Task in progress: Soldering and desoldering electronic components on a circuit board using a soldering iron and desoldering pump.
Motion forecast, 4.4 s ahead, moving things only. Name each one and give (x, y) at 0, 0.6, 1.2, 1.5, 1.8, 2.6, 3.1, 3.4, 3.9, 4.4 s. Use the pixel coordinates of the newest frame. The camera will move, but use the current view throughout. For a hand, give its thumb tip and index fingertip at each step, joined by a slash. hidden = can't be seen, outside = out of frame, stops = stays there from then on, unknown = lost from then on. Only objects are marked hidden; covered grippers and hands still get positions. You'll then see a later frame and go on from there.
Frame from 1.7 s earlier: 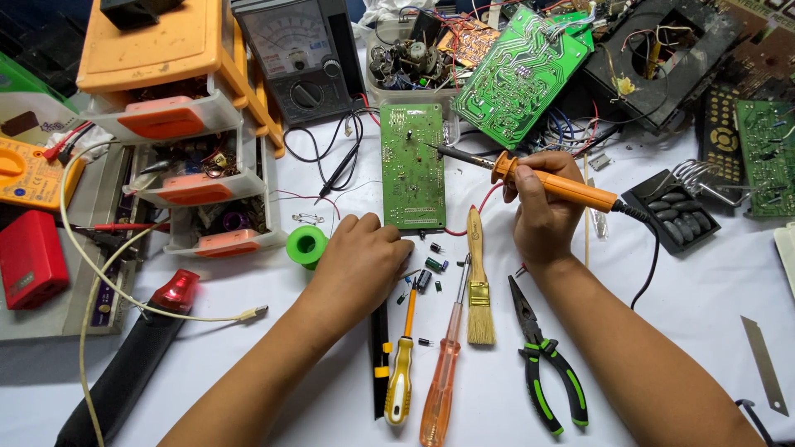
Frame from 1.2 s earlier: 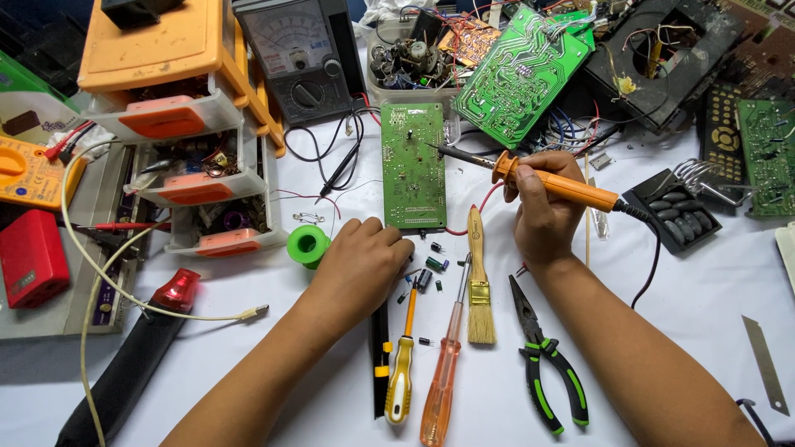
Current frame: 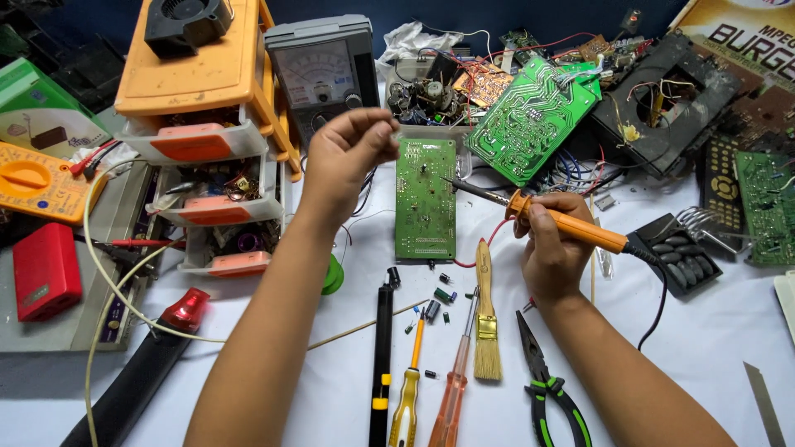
left hand: (385, 129)/(387, 115) (382, 147)/(381, 132) (384, 150)/(384, 136) (381, 147)/(383, 130) (380, 147)/(382, 132) (387, 151)/(382, 135) (386, 150)/(387, 143) (387, 152)/(388, 146) (387, 150)/(385, 140) (391, 151)/(380, 143)

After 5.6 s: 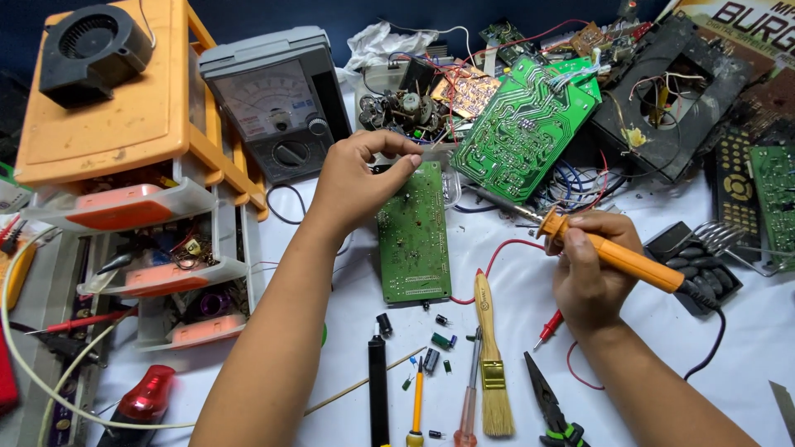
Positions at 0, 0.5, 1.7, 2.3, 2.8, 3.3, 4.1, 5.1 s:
orange soldering iron: (576, 238) (554, 247) (534, 245) (524, 244) (519, 244) stops
piece of solder wire: (425, 154) (428, 167) (423, 179) stops
left hand: (416, 160)/(419, 150) (421, 172)/(433, 151) (418, 182)/(431, 153) (415, 182)/(429, 151) stops
right hand: (581, 230)/(580, 229) (556, 243)/(555, 238) (532, 241)/(535, 238) (513, 243)/(521, 237) stops

